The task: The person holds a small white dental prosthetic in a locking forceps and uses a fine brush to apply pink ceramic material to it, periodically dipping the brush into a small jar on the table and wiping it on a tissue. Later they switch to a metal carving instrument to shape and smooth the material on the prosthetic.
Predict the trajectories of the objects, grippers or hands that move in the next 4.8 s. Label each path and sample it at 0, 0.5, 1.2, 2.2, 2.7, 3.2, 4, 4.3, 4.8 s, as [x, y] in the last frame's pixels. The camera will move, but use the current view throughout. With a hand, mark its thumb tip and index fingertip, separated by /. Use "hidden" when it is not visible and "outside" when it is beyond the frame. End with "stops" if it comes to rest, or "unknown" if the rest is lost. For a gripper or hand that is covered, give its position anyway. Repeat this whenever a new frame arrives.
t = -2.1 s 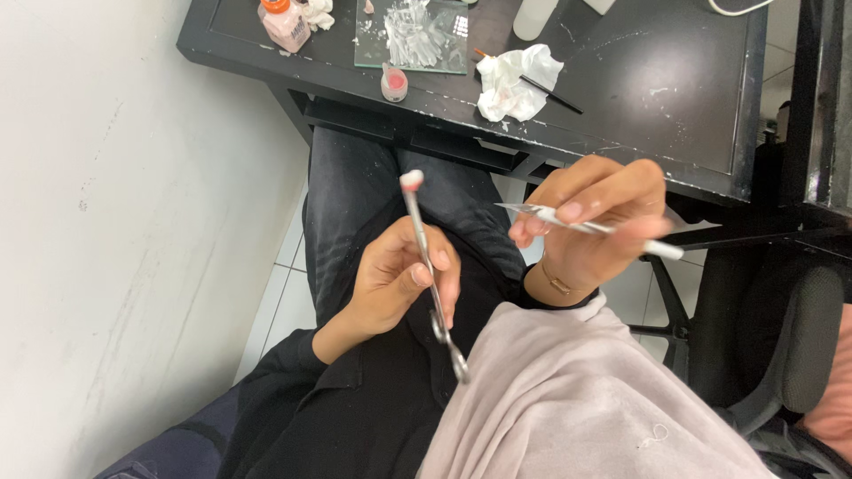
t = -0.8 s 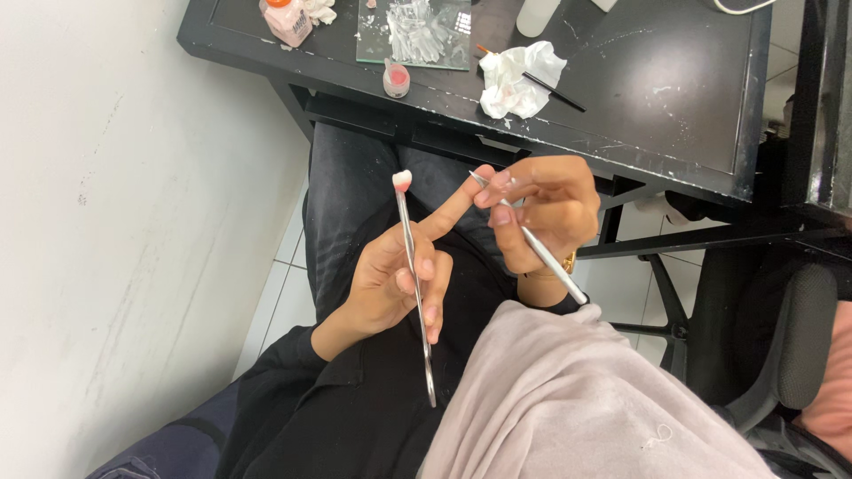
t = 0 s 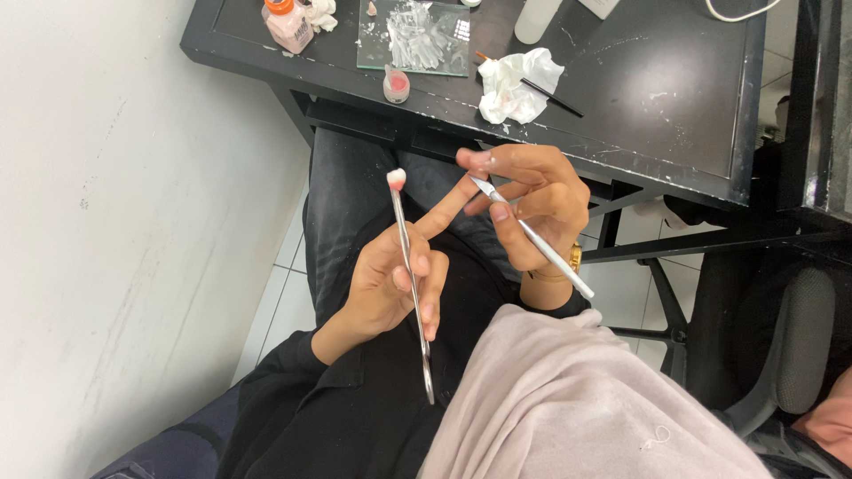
steel locking forceps with white dental prosthetic: [414, 286] [407, 285] [396, 285] [408, 275] [440, 305] [448, 317] [454, 323] stops
silver carving knife: [534, 237] [531, 234] [533, 229] [586, 225] [549, 242] [566, 242] [567, 244] stops
left hand: [396, 265]/[419, 271] [387, 262]/[410, 269] [378, 267]/[402, 272] [390, 259]/[417, 257] [434, 307]/[451, 298] [445, 321]/[455, 308] [456, 333]/[463, 322] stops
right hand: [498, 193]/[514, 203] [495, 191]/[519, 206] [484, 197]/[528, 200] [587, 241]/[587, 200] [516, 255]/[532, 221] [545, 252]/[537, 219] [532, 241]/[533, 218] stops

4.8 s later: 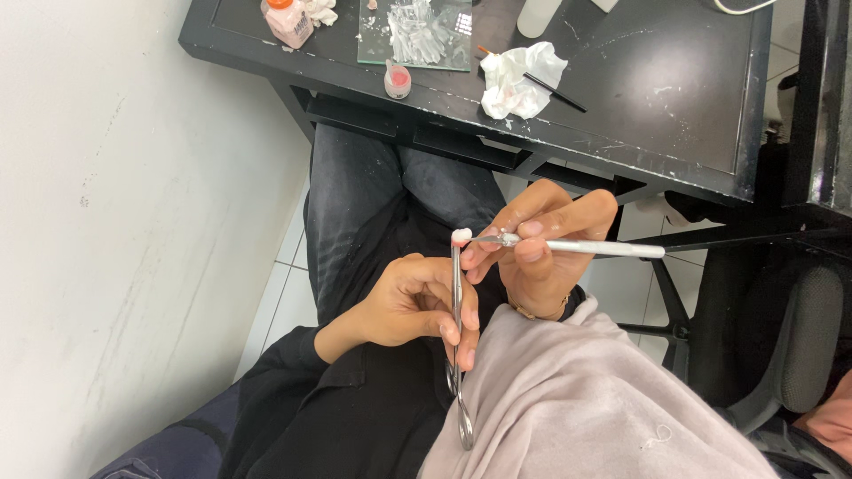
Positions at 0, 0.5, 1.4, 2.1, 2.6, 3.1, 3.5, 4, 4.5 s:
silver carving knife: [571, 246] [573, 248] [559, 240] [555, 239] [546, 234] [543, 230] [542, 228] [565, 251] [574, 251]
right hand: [537, 240]/[540, 217] [541, 243]/[543, 222] [531, 240]/[531, 217] [528, 234]/[527, 215] [526, 230]/[517, 215] [528, 229]/[518, 213] [529, 225]/[518, 213] [543, 249]/[542, 223] [549, 241]/[549, 218]

